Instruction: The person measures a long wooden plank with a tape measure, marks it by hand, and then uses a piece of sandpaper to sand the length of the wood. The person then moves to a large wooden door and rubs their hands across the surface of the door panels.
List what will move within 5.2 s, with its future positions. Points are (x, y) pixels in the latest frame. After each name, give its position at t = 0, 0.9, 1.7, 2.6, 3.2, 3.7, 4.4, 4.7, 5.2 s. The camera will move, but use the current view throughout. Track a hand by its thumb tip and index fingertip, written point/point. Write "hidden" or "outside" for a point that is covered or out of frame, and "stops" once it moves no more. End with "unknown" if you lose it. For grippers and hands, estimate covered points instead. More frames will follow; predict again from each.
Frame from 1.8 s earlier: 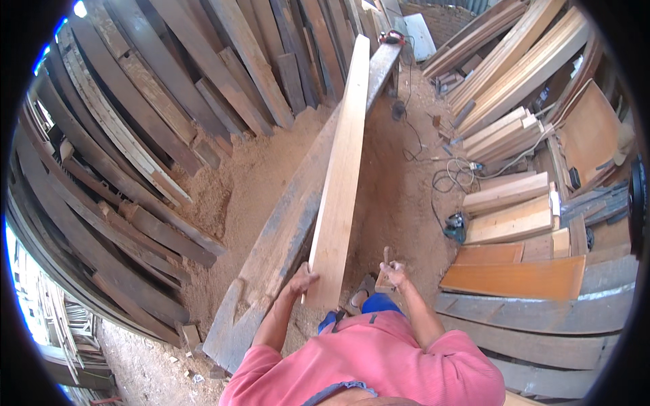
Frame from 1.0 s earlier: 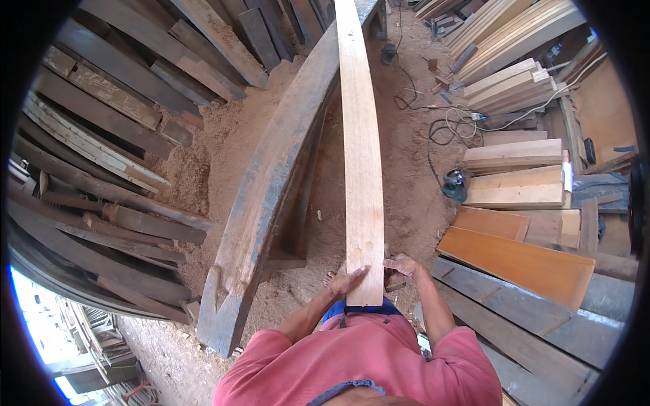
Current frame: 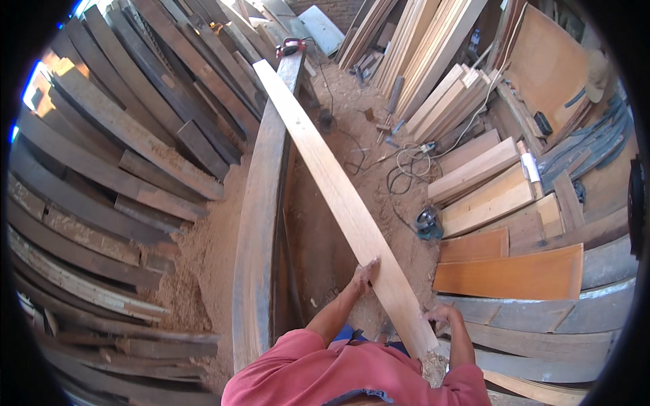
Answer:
long pale wooden plank: (331, 178) (318, 148) (309, 122) (295, 116) (251, 98) (198, 138) (227, 253) (251, 270) (284, 259)
small wooden marking gauge: (439, 325) (409, 272) (408, 281) (403, 240) (399, 217) (386, 178) (368, 157) (360, 141) (345, 130)
left hand: (380, 260)/(380, 262) (375, 266)/(384, 272) (312, 146)/(320, 153) (313, 153)/(316, 152) (280, 135)/(281, 131) (267, 144)/(266, 142) (276, 202)/(263, 210) (286, 220)/(278, 229) (299, 243)/(297, 245)
right hand: (423, 318)/(429, 319) (391, 262)/(398, 273) (387, 268)/(399, 285) (398, 279)/(411, 274) (395, 218)/(402, 214) (384, 180)/(393, 171) (360, 161)/(368, 163) (349, 146)/(359, 149) (338, 135)/(350, 126)

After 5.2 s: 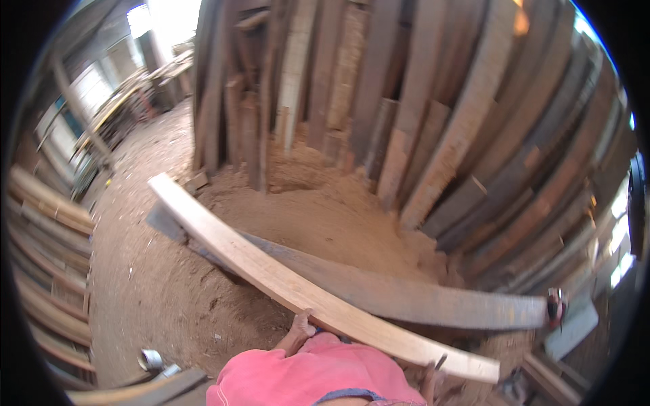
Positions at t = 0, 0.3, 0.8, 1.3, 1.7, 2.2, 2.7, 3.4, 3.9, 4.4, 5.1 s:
long pale wooden plank: (300, 294) (342, 314) (361, 306) (365, 293) (379, 296) (414, 312) (426, 315) (417, 335) stops
small wooden marking gauge: (435, 370) (440, 347) (419, 360) (412, 367) (384, 368) (377, 367) (389, 358) (452, 327) (459, 324) (482, 324) (497, 324)
left hand: (315, 311)/(316, 307) (306, 305)/(312, 303) (311, 290)/(314, 287) (325, 292)/(326, 293) (305, 291)/(336, 264) (341, 310)/(370, 280) (397, 322)/(421, 294) (420, 314)/(417, 301) (421, 316)/(420, 302) stops
right hand: (431, 363)/(439, 375) (439, 341)/(446, 350) (429, 349)/(425, 354) (416, 356)/(413, 362) (373, 365)/(374, 368) (370, 363)/(366, 364) (393, 354)/(389, 353) (452, 320)/(457, 328) (462, 318)/(466, 327) (481, 316)/(485, 330) (498, 317)/(501, 328)

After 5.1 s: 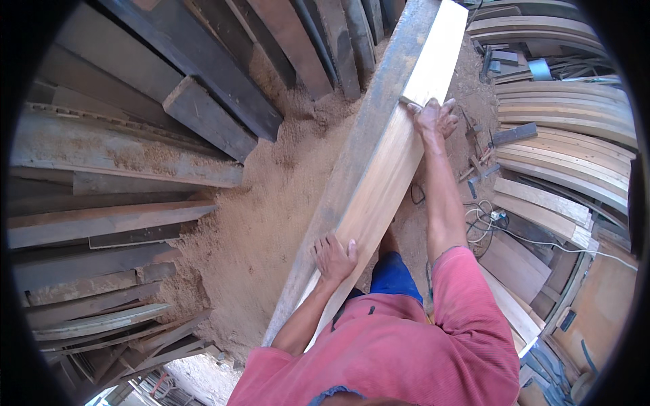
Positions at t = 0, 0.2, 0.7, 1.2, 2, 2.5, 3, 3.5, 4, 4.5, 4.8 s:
small wooden marking gauge: (421, 108) (412, 122) (421, 74) (438, 47) (452, 46) (444, 38) (452, 15) (458, 7) (444, 36) (443, 42) (432, 78)
left hand: (351, 239)/(332, 228) (369, 174)/(352, 164) (389, 152)/(376, 148) (385, 161)/(371, 152) (393, 165)/(378, 156) (406, 87)/(394, 83) (420, 81)/(409, 78) (416, 81)/(404, 78) (415, 79)/(405, 79) (415, 75)/(401, 73) (390, 139)/(375, 136)
right hand: (412, 105)/(431, 102) (404, 116)/(420, 112) (423, 73)/(436, 73) (434, 45)/(445, 44) (442, 41)/(454, 42) (438, 32)/(450, 32) (447, 13)/(457, 13) (444, 3)/(455, 3) (437, 33)/(447, 32) (436, 39)/(450, 38) (425, 75)/(438, 72)

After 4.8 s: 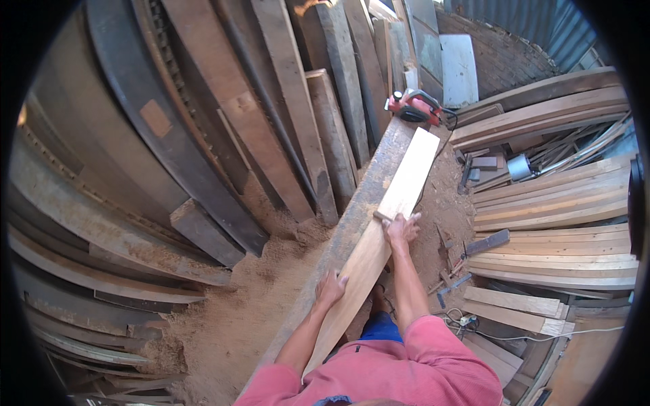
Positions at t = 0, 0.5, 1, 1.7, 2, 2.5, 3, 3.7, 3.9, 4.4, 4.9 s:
small wooden marking gauge: (392, 221) (382, 239) (390, 268) (431, 325) (425, 281) (452, 272) (446, 267) (459, 252) (451, 253) (440, 252) (403, 268)
left hand: (346, 278)/(336, 273) (308, 336)/(295, 330) (343, 321)/(326, 291) (343, 318)/(320, 290) (336, 285)/(339, 267) (374, 267)/(353, 232) (361, 273)/(336, 241) (372, 269)/(350, 235) unknown
right hand: (385, 221)/(399, 214) (374, 240)/(388, 234) (389, 264)/(393, 265) (426, 312)/(426, 320) (420, 283)/(425, 288) (443, 264)/(449, 269) (436, 267)/(440, 277) (452, 254)/(455, 259) (449, 253)/(453, 260) (433, 254)/(440, 251) (387, 290)/(390, 279)

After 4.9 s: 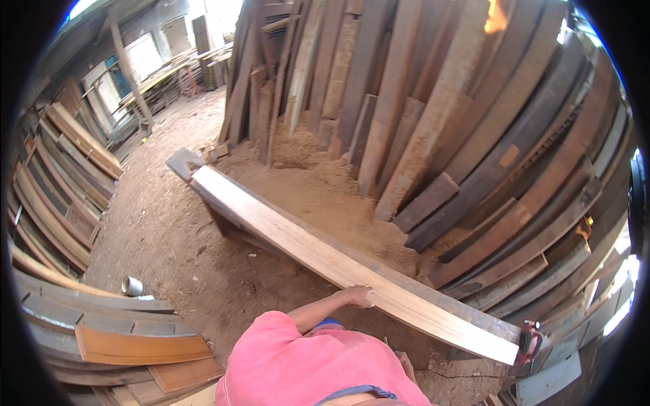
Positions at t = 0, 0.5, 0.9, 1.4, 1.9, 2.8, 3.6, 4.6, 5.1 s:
small wooden marking gauge: (403, 363) (350, 305) (321, 309) (279, 290) (225, 273) (194, 215) (176, 204) (149, 181) (164, 166)
left hand: (371, 306)/(372, 290) (324, 304)/(323, 288) (304, 289)/(305, 283) (262, 277)/(267, 274) (212, 265)/(214, 259) (183, 210)/(183, 212) (164, 222)/(167, 220) (136, 191)/(138, 191) (162, 170)/(169, 161)
right hand: (383, 354)/(390, 356) (347, 301)/(350, 304) (315, 298)/(316, 305) (279, 285)/(282, 291) (224, 271)/(228, 274) (192, 214)/(196, 218) (174, 202)/(177, 205) (149, 177)/(150, 182) (166, 161)/(167, 166)

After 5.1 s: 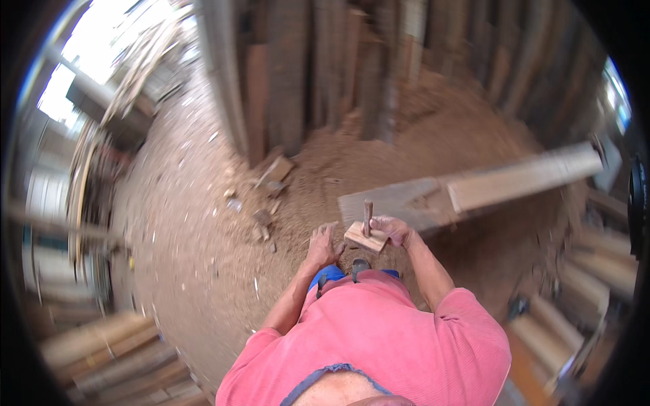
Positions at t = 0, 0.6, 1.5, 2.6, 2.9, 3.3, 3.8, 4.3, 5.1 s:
long pale wooden plank: (528, 177) (528, 177) (535, 190) (513, 201) stops
small wooden marking gauge: (367, 234) (403, 291) (467, 272) (484, 215) (466, 220) (476, 218) (490, 213) (508, 203) (528, 194)
left hand: (345, 246)/(336, 223) (440, 227)/(451, 196) (446, 227)/(461, 195) (445, 224)/(452, 206) (444, 222)/(451, 203) (446, 223)/(451, 205) (445, 223)/(452, 205) (440, 222)/(447, 204) (474, 207)/(466, 202)
right hand: (369, 223)/(363, 230) (416, 295)/(405, 291) (473, 265)/(468, 269) (480, 210)/(489, 219) (463, 211)/(472, 221) (471, 211)/(479, 219) (487, 206)/(493, 214) (503, 197)/(508, 205) (525, 189)/(530, 197)

